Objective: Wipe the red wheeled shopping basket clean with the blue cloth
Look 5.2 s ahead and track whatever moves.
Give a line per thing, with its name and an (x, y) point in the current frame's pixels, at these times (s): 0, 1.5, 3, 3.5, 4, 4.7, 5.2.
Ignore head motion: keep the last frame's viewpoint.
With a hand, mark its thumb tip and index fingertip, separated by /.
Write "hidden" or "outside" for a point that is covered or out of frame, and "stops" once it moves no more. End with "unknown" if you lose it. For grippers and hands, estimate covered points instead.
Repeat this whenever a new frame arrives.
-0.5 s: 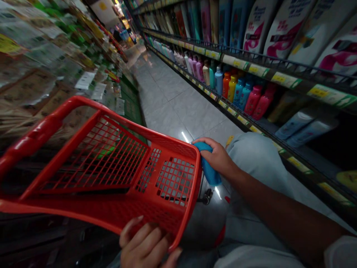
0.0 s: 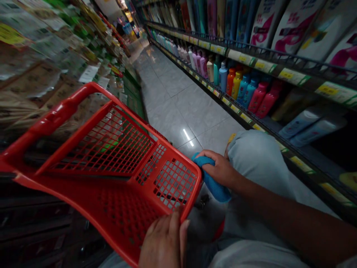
red wheeled shopping basket: (120, 179) hidden hidden (122, 150) (127, 155) (136, 158) (134, 155)
blue cloth: (212, 177) (183, 175) (172, 142) (162, 134) (181, 193) (178, 130) (181, 113)
right hand: (203, 166)/(196, 164) (181, 168)/(175, 160) (171, 137)/(168, 131) (166, 141)/(159, 132) (184, 203)/(176, 198) (180, 128)/(175, 122) (186, 109)/(183, 104)

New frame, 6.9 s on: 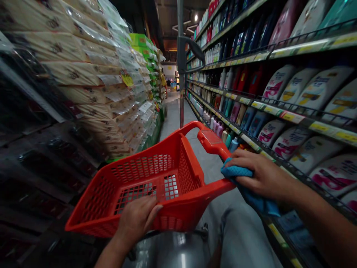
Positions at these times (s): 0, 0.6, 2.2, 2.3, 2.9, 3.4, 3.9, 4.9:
red wheeled shopping basket: (159, 185) (155, 183) (153, 191) (157, 194) (153, 192) (148, 189) (153, 179) (162, 167)
blue cloth: (245, 182) (218, 159) (195, 206) (207, 176) (222, 172) (212, 207) (183, 180) (170, 189)
left hand: (160, 203)/(157, 208) (158, 230)/(166, 229) (108, 247)/(126, 246) (105, 247)/(123, 244) unknown
right hand: (233, 169)/(224, 170) (210, 155)/(201, 156) (208, 213)/(192, 208) (214, 196)/(200, 189) (218, 171)/(207, 168) (205, 190)/(199, 189) (179, 170)/(174, 169) (170, 200)/(170, 188)

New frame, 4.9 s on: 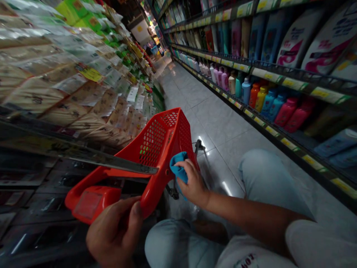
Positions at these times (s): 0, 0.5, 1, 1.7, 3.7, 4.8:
red wheeled shopping basket: (153, 156) (158, 155) (173, 161) (164, 165) (150, 167) (154, 162)
blue cloth: (179, 167) (180, 162) (196, 178) (195, 169) hidden (203, 144)
left hand: (137, 204)/(140, 202) (115, 207)/(128, 203) (171, 165)/(169, 155) (159, 166)/(156, 175) (152, 175)/(148, 185) (162, 166)/(159, 177)
right hand: (183, 176)/(177, 167) (183, 171)/(178, 162) (194, 175)/(188, 169) (193, 164)/(193, 157) unknown

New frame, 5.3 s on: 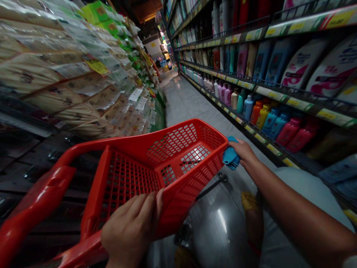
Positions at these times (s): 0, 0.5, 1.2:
red wheeled shopping basket: (151, 175) (161, 172) (169, 164)
blue cloth: (231, 154) (253, 161) (253, 195)
left hand: (161, 192)/(157, 198) (166, 199)/(167, 199) (245, 197)/(241, 194)
right hand: (228, 142)/(228, 142) (252, 148)/(250, 145) (250, 179)/(245, 170)

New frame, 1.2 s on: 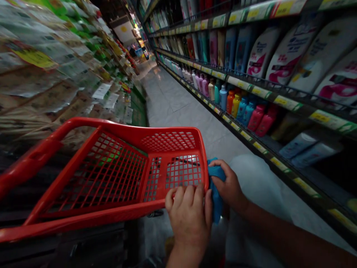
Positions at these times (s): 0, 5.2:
blue cloth: (215, 186) (150, 163)
right hand: (213, 172)/(210, 164) (141, 156)/(137, 151)

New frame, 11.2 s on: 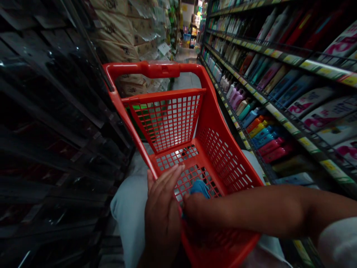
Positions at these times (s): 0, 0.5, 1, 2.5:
red wheeled shopping basket: (184, 156) (186, 164) (192, 162) (184, 159)
blue cloth: (199, 190) (189, 192) (176, 194) hidden
left hand: (171, 196)/(180, 170) (173, 190)/(143, 167) (173, 191)/(135, 171) (167, 193)/(132, 175)

